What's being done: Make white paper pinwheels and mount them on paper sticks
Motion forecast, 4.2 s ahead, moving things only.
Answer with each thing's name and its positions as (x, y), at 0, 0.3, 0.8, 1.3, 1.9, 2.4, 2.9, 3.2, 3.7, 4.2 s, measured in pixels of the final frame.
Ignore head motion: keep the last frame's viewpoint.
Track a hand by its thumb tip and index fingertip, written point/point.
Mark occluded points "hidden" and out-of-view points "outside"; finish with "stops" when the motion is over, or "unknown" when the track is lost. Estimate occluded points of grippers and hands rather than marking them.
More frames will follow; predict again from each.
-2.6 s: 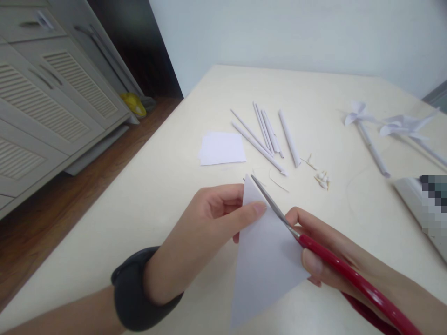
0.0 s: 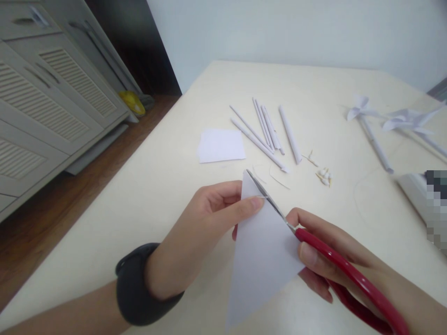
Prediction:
folded white paper triangle: (260, 253) (260, 253) (267, 256) (272, 258) (277, 261) (274, 262) (272, 263) (271, 263) (270, 259) (270, 257)
red-handled scissors: (306, 238) (305, 239) (310, 237) (306, 232) (302, 230) (305, 233) (304, 233) (304, 232) (302, 230) (301, 229)
left hand: (265, 199)/(250, 224) (267, 201)/(263, 220) (256, 189)/(246, 211) (262, 194)/(247, 219) (263, 199)/(250, 222) (262, 196)/(247, 221) (259, 195)/(248, 217) (260, 194)/(249, 217) stops
right hand: (294, 245)/(295, 259) (291, 244)/(296, 259) (294, 244)/(297, 256) (298, 241)/(289, 244) (286, 229)/(283, 240) (294, 232)/(286, 243) (291, 233)/(289, 238) (291, 232)/(287, 242) (287, 231)/(287, 241) (287, 228)/(286, 240)

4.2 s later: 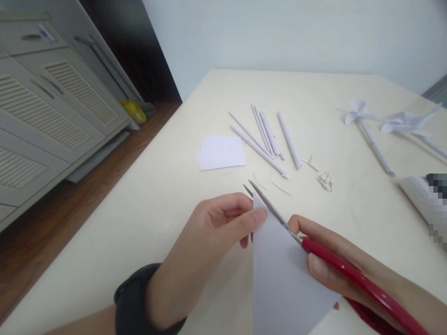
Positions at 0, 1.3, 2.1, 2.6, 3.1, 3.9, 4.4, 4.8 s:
folded white paper triangle: (282, 279) (281, 279) (287, 287) (288, 287) (287, 286) (289, 289) (289, 292) (286, 294)
left hand: (266, 209)/(260, 232) (266, 211)/(260, 235) (273, 218)/(263, 241) (274, 216)/(264, 238) (274, 219)/(263, 242) (273, 216)/(263, 241) (275, 219)/(262, 243) (274, 223)/(263, 244)
right hand: (299, 247)/(295, 256) (298, 250)/(294, 258) (296, 248)/(276, 245) (297, 252)/(278, 245) (296, 250)/(277, 245) (314, 260)/(281, 247) (303, 241)/(278, 242) (313, 267)/(280, 250)

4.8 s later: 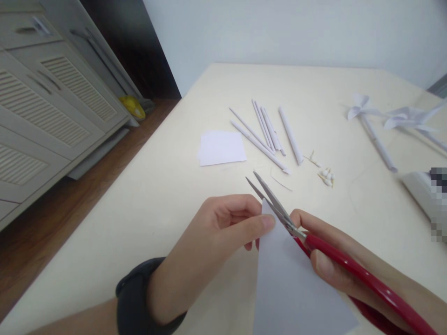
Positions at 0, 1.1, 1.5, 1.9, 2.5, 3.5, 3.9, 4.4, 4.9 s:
red-handled scissors: (313, 244) (314, 239) (314, 241) (313, 246) (311, 248) (312, 249) (315, 227) (317, 205) (308, 222)
left hand: (278, 219)/(266, 240) (276, 219)/(265, 241) (274, 219)/(265, 242) (276, 220)/(267, 242) (277, 219)/(268, 243) (276, 219)/(267, 243) (275, 217)/(260, 241) (281, 231)/(267, 252) (281, 230)/(265, 249)
right hand: (317, 263)/(283, 246) (291, 242)/(291, 251) (302, 242)/(287, 247) (299, 258)/(289, 251) (297, 249)/(293, 250) (290, 263)/(299, 265) (301, 233)/(311, 249) (299, 224)/(311, 217) (295, 250)/(308, 229)

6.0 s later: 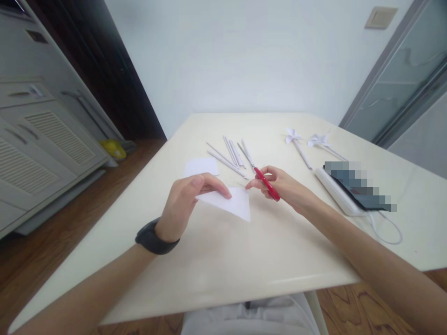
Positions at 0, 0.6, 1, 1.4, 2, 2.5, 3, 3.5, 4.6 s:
folded white paper triangle: (230, 202) (242, 210) (234, 211) (227, 205) (228, 197) (241, 204) (246, 198) (246, 203) (208, 171)
red-handled scissors: (260, 175) (260, 174) (253, 170) (259, 183) (260, 189) (263, 184) (268, 178) (267, 179) (252, 208)
left hand: (203, 177)/(227, 195) (235, 199)/(237, 182) (238, 205)/(236, 208) (233, 201)/(237, 187) (224, 193)/(233, 196) (230, 197)/(237, 188) (243, 221)/(243, 223) (246, 227)/(248, 232) (226, 193)/(226, 201)
right hand: (254, 186)/(260, 180) (254, 194)/(256, 181) (252, 171)/(261, 191) (255, 189)/(262, 193) (253, 204)/(257, 200) (253, 200)/(259, 193) (258, 191)/(263, 185) (258, 196)/(264, 189) (253, 211)/(248, 217)

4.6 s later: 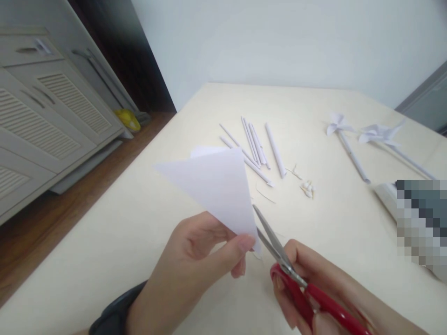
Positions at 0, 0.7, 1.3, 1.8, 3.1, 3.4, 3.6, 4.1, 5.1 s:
folded white paper triangle: (220, 186) (213, 260) (189, 234) (185, 231) (190, 236) stops
red-handled scissors: (302, 288) (311, 250) (327, 233) hidden (299, 290) (301, 293) (302, 295) (303, 294) (303, 287)
left hand: (250, 237)/(249, 253) (286, 295)/(266, 323) (261, 256)/(242, 293) (243, 245)/(235, 284) (257, 248)/(246, 292) (258, 248)/(239, 292) (258, 251)/(228, 297) (261, 248)/(252, 289) (258, 244)/(245, 289)
right hand: outside/(288, 291) (278, 303)/(289, 265) (297, 285)/(309, 266) unknown

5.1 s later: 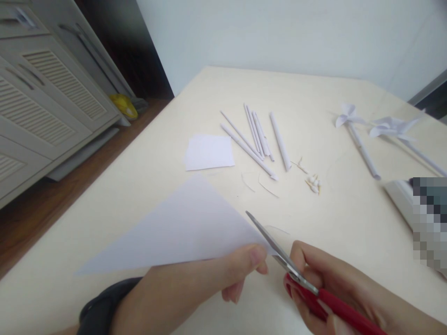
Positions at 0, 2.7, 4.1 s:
folded white paper triangle: (186, 233) (264, 266) hidden
red-handled scissors: (312, 291) (325, 247) hidden
right hand: outside/(288, 308) (300, 281)/(306, 256) unknown

